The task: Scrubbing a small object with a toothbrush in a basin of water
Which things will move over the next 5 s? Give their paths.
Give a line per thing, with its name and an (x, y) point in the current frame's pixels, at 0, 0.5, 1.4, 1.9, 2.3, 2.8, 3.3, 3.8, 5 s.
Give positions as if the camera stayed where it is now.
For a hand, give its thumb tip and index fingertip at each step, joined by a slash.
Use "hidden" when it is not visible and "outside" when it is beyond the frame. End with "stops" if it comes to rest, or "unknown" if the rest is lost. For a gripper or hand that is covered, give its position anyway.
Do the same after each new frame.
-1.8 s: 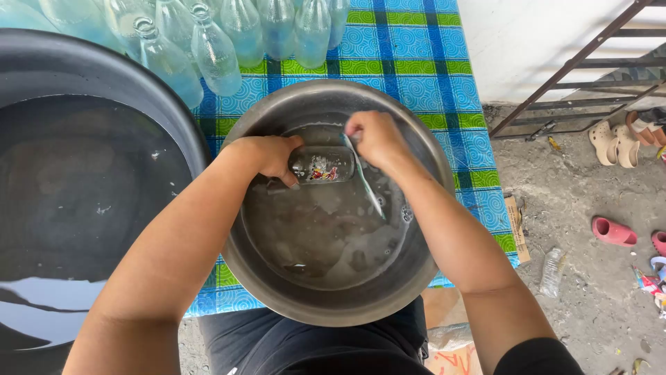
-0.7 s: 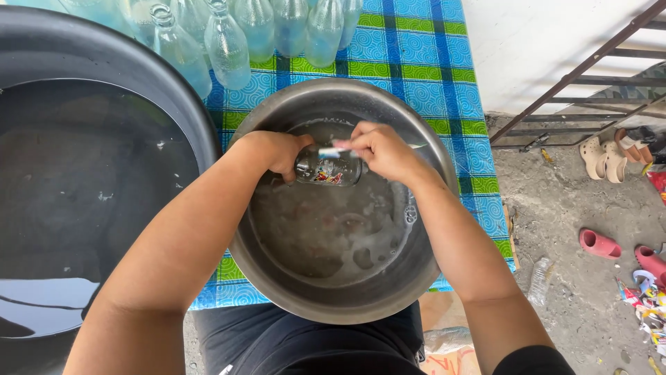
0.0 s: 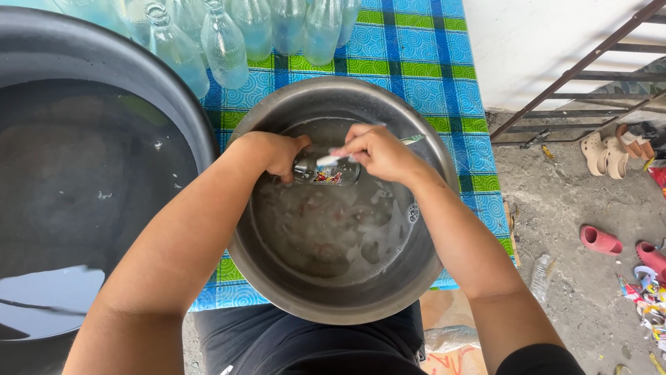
white and green toothbrush: (370, 149) (369, 143) (371, 138) (370, 139) (366, 138) (369, 135) (372, 130) (366, 135) (361, 136)
left hand: (285, 188)/(309, 142) (285, 183)/(307, 140) (277, 165)/(319, 137) (278, 161)/(319, 138) (280, 160)/(319, 138) (277, 162)/(317, 138) (274, 167)/(316, 139) (275, 169)/(314, 139) (276, 172)/(312, 140)
right hand: (351, 158)/(335, 158) (350, 152)/(336, 150) (343, 160)/(343, 159) (338, 161)/(342, 160) (337, 157)/(339, 162) (337, 158)/(344, 162) (338, 152)/(347, 156) (333, 159)/(338, 163) (330, 155)/(334, 162)

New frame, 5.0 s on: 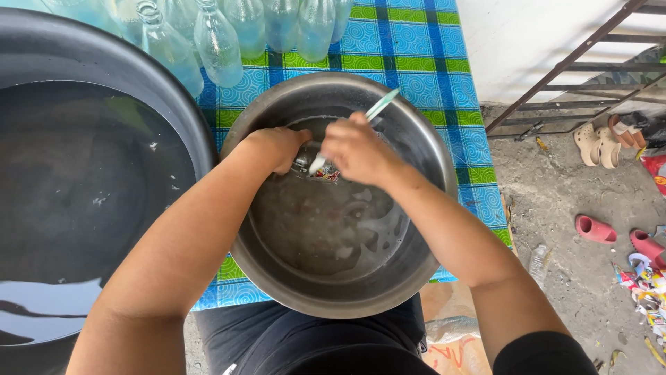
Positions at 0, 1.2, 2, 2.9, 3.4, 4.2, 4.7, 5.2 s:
white and green toothbrush: (355, 130) (368, 118) (356, 131) (361, 126) (354, 134) (362, 130) (369, 120) (361, 123)
right hand: (324, 151)/(329, 158) (334, 140)/(343, 142) (326, 153)/(333, 159) (330, 147)/(334, 153) (321, 159)/(327, 165) (333, 156)/(341, 162) (336, 139)/(346, 144) (329, 138)/(332, 146)

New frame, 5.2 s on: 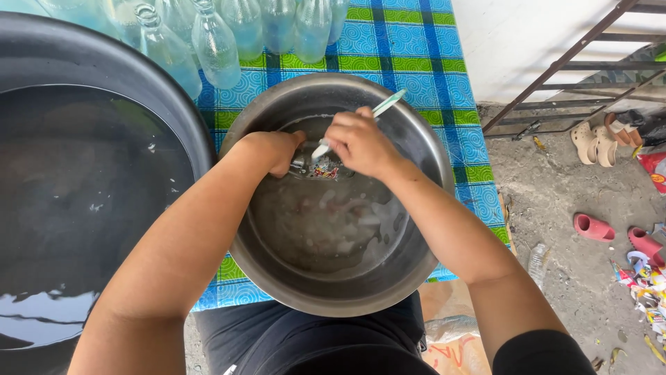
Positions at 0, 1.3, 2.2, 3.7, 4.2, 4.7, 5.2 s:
white and green toothbrush: (359, 123) (354, 131) (366, 128) (328, 222) stops
right hand: (327, 139)/(331, 146) (323, 154)/(332, 154) (330, 133)/(340, 137) (338, 163)/(337, 166) (316, 159)/(312, 140) (312, 169)/(303, 144) (315, 158)/(305, 142)

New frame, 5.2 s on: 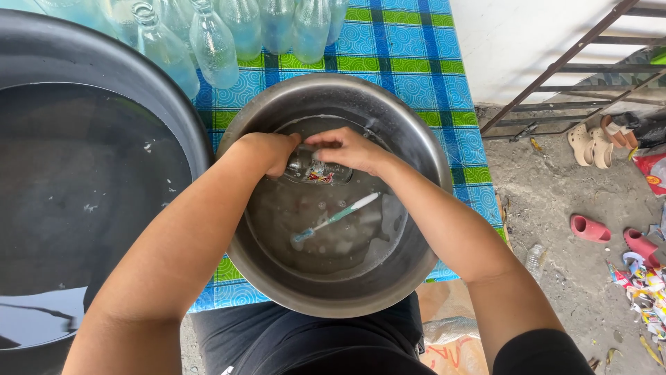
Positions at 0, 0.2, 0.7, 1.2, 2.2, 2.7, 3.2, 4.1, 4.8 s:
right hand: (314, 159)/(305, 143) (310, 170)/(301, 147) (311, 168)/(302, 147) (313, 167)/(304, 147) (311, 177)/(303, 149) stops

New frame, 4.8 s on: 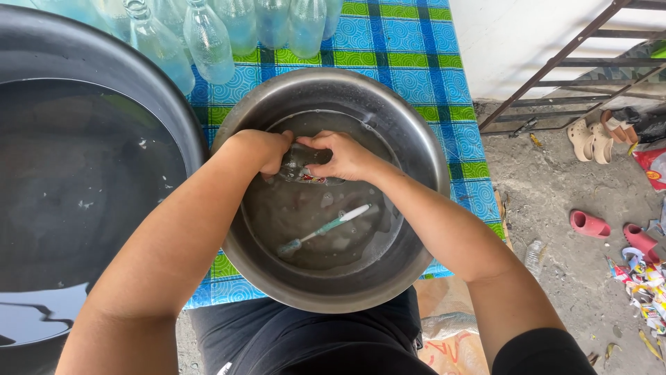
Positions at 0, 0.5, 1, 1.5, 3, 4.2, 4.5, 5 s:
left hand: (258, 184)/(286, 134) (259, 184)/(285, 132) (259, 186)/(285, 133) (259, 186)/(285, 134) (259, 184)/(285, 134) (261, 185)/(285, 134) (294, 186)/(287, 129) (310, 147)/(293, 134)
right hand: (309, 174)/(301, 142) (308, 177)/(299, 142) (308, 176)/(299, 142) (310, 176)/(300, 143) (312, 171)/(302, 141) (313, 166)/(299, 142) (335, 132)/(334, 136) (319, 149)/(316, 133)

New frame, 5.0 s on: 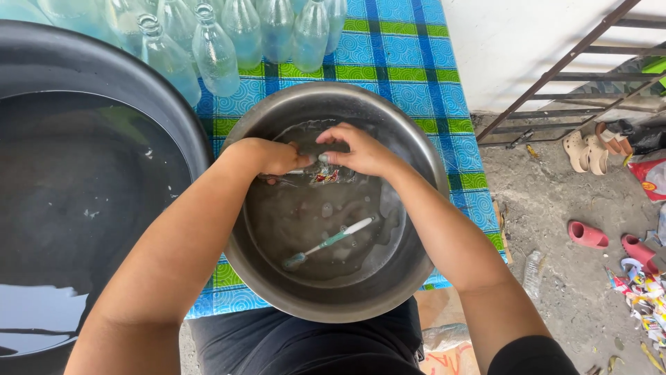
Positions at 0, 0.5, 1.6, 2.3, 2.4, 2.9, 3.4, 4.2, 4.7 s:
left hand: (314, 158)/(298, 145) (296, 190)/(299, 144) (294, 192)/(292, 147) (292, 194)/(290, 148) (292, 194)/(290, 148) (292, 193)/(290, 148) (292, 194)/(289, 149) (293, 196)/(288, 150) (294, 201)/(289, 151)
right hand: (323, 160)/(320, 144) (317, 174)/(309, 151) (315, 171)/(305, 150) (314, 183)/(303, 147) (316, 182)/(304, 148) (322, 177)/(308, 150) (316, 178)/(305, 150) (315, 175)/(304, 151) (323, 175)/(305, 152)

